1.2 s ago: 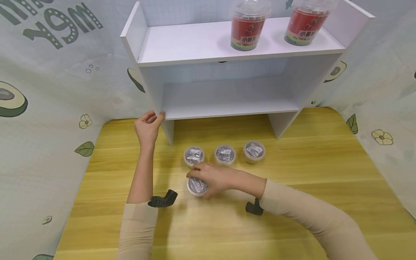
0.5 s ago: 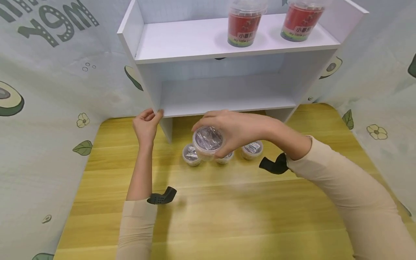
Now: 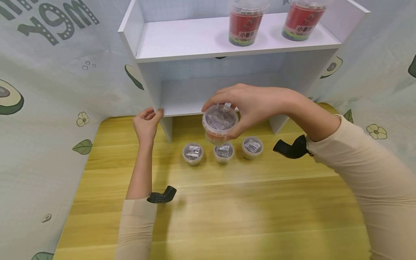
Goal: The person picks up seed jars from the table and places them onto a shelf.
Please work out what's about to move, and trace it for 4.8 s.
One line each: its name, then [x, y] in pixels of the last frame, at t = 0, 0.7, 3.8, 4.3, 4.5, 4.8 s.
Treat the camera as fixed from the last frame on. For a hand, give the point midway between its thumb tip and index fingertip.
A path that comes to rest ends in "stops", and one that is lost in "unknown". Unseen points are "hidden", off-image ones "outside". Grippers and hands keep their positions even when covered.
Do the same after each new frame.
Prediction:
seed jar with red label: [220, 123] [221, 109] hidden [178, 30] stops
right hand: [223, 126] [224, 107] unknown

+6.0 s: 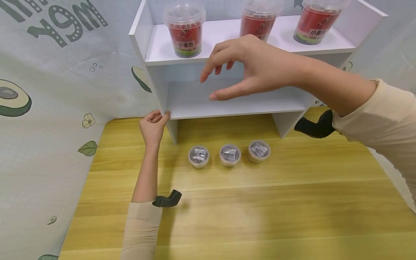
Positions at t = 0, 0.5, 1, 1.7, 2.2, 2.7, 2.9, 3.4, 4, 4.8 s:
right hand: [222, 89] [227, 119] [237, 133] [250, 145] [256, 158] [255, 165] [256, 163] [263, 153] stops

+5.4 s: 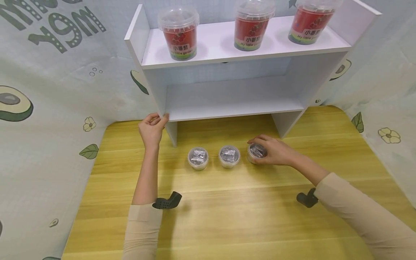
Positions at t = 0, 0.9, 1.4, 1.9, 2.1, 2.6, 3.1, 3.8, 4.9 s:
seed jar with yellow label: [257, 152] [261, 149] [272, 137] [277, 128] [280, 122] [282, 109] [285, 95] stops
right hand: [259, 152] [264, 149] [275, 138] [279, 128] [282, 122] [284, 108] [286, 91] [287, 87] [288, 81]

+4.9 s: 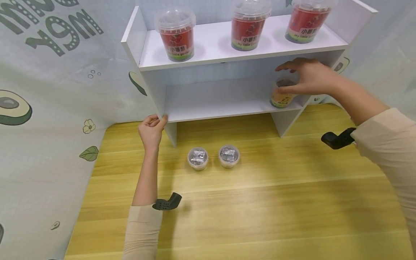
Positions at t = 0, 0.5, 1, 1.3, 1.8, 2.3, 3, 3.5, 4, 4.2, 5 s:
right hand: [286, 80] [284, 82] [275, 103] [274, 113] [269, 136] [266, 150] [260, 155] [249, 152] [235, 155] stops

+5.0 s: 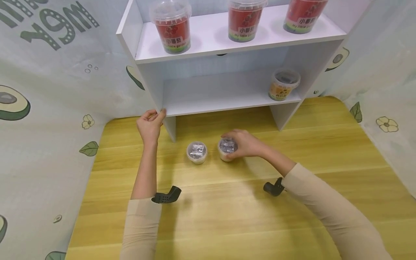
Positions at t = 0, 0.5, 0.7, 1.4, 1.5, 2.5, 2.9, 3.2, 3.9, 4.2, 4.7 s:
seed jar with yellow label: [228, 149] [231, 143] [232, 142] [237, 128] [240, 123] [246, 110] [244, 103] [243, 101] [245, 90] stops
right hand: [232, 148] [236, 141] [237, 141] [242, 128] [244, 124] [249, 108] [248, 100] [247, 97] [248, 86] stops

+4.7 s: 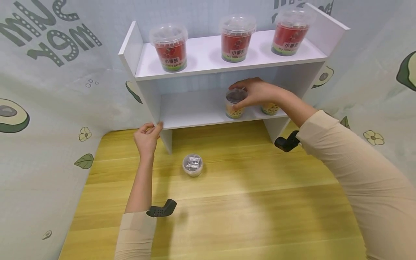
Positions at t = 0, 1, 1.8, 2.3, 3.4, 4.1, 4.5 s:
right hand: [240, 99] [238, 90] [240, 97] [240, 105] [233, 139] [224, 146] [218, 149]

